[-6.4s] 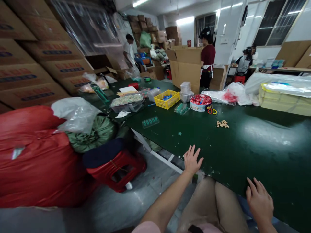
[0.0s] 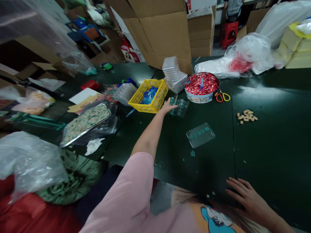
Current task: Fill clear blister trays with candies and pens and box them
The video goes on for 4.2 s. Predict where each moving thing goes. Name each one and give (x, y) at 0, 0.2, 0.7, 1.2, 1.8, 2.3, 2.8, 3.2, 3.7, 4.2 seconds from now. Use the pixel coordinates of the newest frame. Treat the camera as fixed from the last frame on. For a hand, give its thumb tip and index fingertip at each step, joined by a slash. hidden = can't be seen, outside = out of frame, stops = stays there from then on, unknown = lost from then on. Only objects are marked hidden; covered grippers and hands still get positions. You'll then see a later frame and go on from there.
stack of empty clear blister trays: (171, 68) (171, 68) (171, 68) (171, 68) (171, 68) (171, 68) (171, 69) (166, 60) (187, 165) (218, 167)
clear blister tray with green candies: (178, 107) (179, 106) (179, 106) (180, 106) (184, 108) stops
small pile of peanuts: (247, 116) (247, 116) (247, 116) (247, 116) (247, 116) (247, 116) (247, 116) (247, 116) (245, 114) (240, 107)
left hand: (178, 106)/(170, 98) (181, 110)/(172, 100) (180, 108)/(172, 98) (181, 108)/(175, 98) (187, 113)/(183, 101) (177, 72)/(161, 61) (170, 69)/(161, 65) (159, 74)/(147, 64) (174, 180)/(169, 164) (205, 181)/(204, 164)

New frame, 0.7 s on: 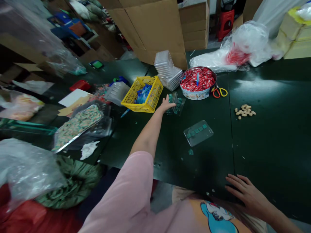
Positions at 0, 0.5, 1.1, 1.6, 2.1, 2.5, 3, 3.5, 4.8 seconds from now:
stack of empty clear blister trays: (164, 63) (164, 63) (164, 63) (164, 63) (164, 64) (157, 55) (186, 166) (217, 166) (237, 174)
small pile of peanuts: (245, 111) (245, 111) (245, 111) (245, 111) (245, 111) (245, 111) (243, 110) (238, 102) (250, 109)
left hand: (176, 106)/(168, 96) (178, 106)/(170, 96) (184, 111)/(178, 98) (170, 68)/(152, 56) (163, 65)/(153, 61) (150, 71)/(136, 60) (172, 182)/(167, 166) (204, 181)/(202, 163) (248, 171)/(251, 158)

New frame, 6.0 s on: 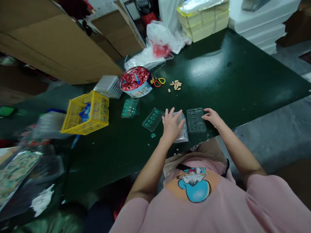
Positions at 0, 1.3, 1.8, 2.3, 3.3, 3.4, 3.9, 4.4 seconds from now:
empty clear blister tray: (196, 120) (193, 106) stops
empty clear blister tray: hidden hidden hidden hidden (197, 119) (208, 107) (208, 98) (208, 98)
left hand: (184, 120)/(182, 111) (176, 121)/(173, 113) (179, 121)/(175, 112) (179, 121)/(176, 112) (177, 120)/(175, 112) (178, 121)/(176, 112) (179, 121)/(176, 112) (182, 124)/(179, 114)
right hand: (202, 117)/(203, 110) (187, 114)/(186, 111) (179, 125)/(181, 121) (180, 125)/(182, 121) (203, 115)/(202, 110) (215, 106)/(213, 101) unknown

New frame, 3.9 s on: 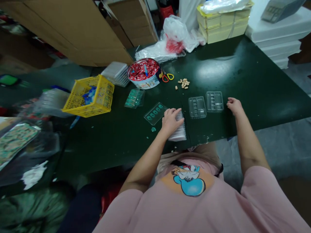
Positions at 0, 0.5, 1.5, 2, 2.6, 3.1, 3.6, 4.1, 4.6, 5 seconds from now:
empty clear blister tray: hidden hidden hidden hidden hidden hidden (217, 128) (217, 121) (219, 117) (219, 117)
left hand: (182, 119)/(181, 110) (185, 123)/(183, 113) (185, 122)/(183, 112) (185, 122)/(183, 112) (183, 122)/(182, 112) (182, 122)/(181, 113) (182, 121)/(182, 113) (184, 122)/(183, 113) (186, 123)/(184, 114) (185, 125)/(184, 116)

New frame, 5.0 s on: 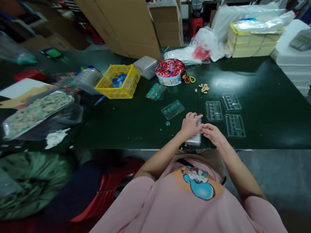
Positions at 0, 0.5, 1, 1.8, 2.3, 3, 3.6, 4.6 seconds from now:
right hand: (202, 130)/(204, 128) (201, 129)/(204, 127) (201, 127)/(204, 126) (203, 129)/(205, 126) (206, 129)/(209, 127) (201, 131)/(202, 132) (202, 130)/(202, 132) (224, 132)/(224, 131)

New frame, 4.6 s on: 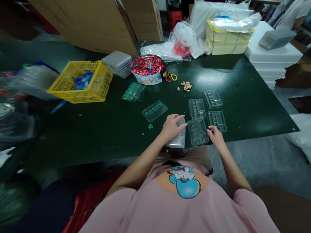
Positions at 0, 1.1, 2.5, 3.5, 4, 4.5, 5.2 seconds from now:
stack of empty clear blister trays: (177, 134) (92, 128) (85, 120) stops
clear blister tray with green candies: (133, 92) (133, 92) (135, 91) (130, 114) (131, 115) (127, 113) (176, 132)
clear blister trays with green candies: (135, 93) (135, 93) (134, 92) (128, 117) (130, 118) (123, 119) (123, 119)
left hand: (184, 125)/(184, 117) (106, 116)/(109, 107) (141, 99)/(131, 86) (135, 120)/(123, 108) (130, 121)/(124, 109) (125, 120)/(128, 105) (172, 128)/(175, 119)
right hand: (208, 130)/(208, 128) (177, 139)/(174, 132) (130, 119)/(88, 139) (165, 134)/(164, 134) (169, 140)/(169, 138) (172, 141)/(171, 139) (191, 141)/(190, 138)

